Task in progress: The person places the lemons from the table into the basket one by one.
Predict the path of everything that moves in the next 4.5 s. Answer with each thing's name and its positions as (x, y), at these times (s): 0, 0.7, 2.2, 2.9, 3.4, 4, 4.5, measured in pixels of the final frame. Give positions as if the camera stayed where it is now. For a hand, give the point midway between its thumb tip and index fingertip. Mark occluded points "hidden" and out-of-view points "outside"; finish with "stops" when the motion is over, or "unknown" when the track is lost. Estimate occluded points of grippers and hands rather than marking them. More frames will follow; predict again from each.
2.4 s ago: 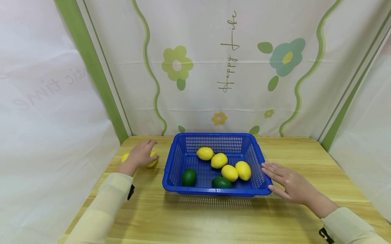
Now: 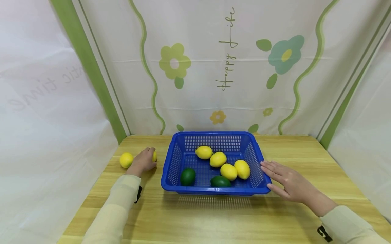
yellow lemon: (151, 157) (150, 156) (146, 143) (146, 142) (149, 142) (154, 141) (161, 140)
left hand: (153, 157) (153, 156) (148, 143) (148, 142) (151, 141) (157, 140) (164, 140)

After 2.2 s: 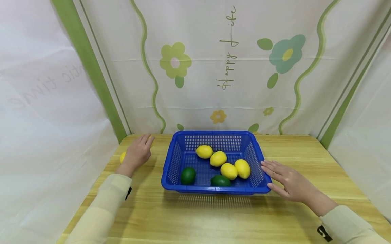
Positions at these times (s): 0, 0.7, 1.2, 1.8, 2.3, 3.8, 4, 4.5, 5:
yellow lemon: (147, 142) (147, 141) (149, 141) (155, 140) (162, 139) (189, 147) (191, 148) (194, 151) (193, 152)
left hand: (148, 142) (149, 141) (151, 140) (157, 139) (164, 139) (193, 149) (195, 150) stops

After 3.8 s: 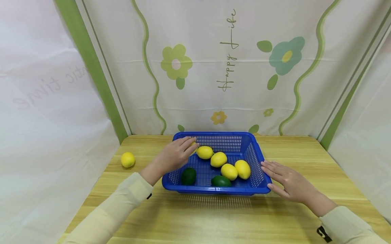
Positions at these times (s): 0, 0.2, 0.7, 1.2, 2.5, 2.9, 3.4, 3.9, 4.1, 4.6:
yellow lemon: (190, 147) (192, 148) (194, 151) (193, 153) (190, 155) (189, 155) (189, 162) stops
left hand: (194, 150) (196, 151) (198, 152) (197, 153) (193, 158) (193, 157) (192, 156) (192, 155) (191, 154) (184, 148)

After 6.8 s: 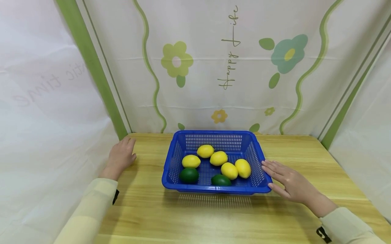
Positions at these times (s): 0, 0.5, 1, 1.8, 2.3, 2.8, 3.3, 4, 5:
yellow lemon: hidden hidden (129, 156) (129, 156) (129, 157) (129, 156) (128, 156) (130, 153) (133, 146)
left hand: (132, 147) (131, 151) (131, 154) (130, 156) (129, 156) (129, 156) (129, 157) (130, 154) (133, 147)

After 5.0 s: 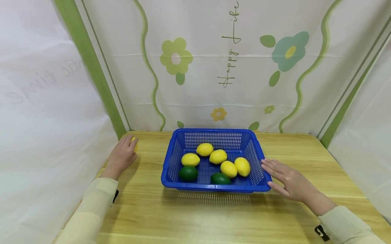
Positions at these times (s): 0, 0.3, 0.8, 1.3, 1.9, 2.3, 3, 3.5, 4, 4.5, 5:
yellow lemon: (131, 144) (134, 143) (139, 139) (146, 137) (158, 135) (166, 137) (182, 141) (192, 146) (200, 152) (203, 156) (204, 160)
left hand: (132, 145) (135, 143) (141, 140) (149, 138) (161, 138) (169, 139) (185, 145) (196, 150) (204, 156) (207, 159) (209, 163)

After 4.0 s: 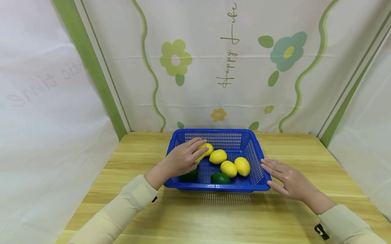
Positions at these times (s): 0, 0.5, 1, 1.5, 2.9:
yellow lemon: (200, 152) (203, 156) (204, 160) (205, 162) (207, 163)
left hand: (204, 155) (207, 158) (209, 162) stops

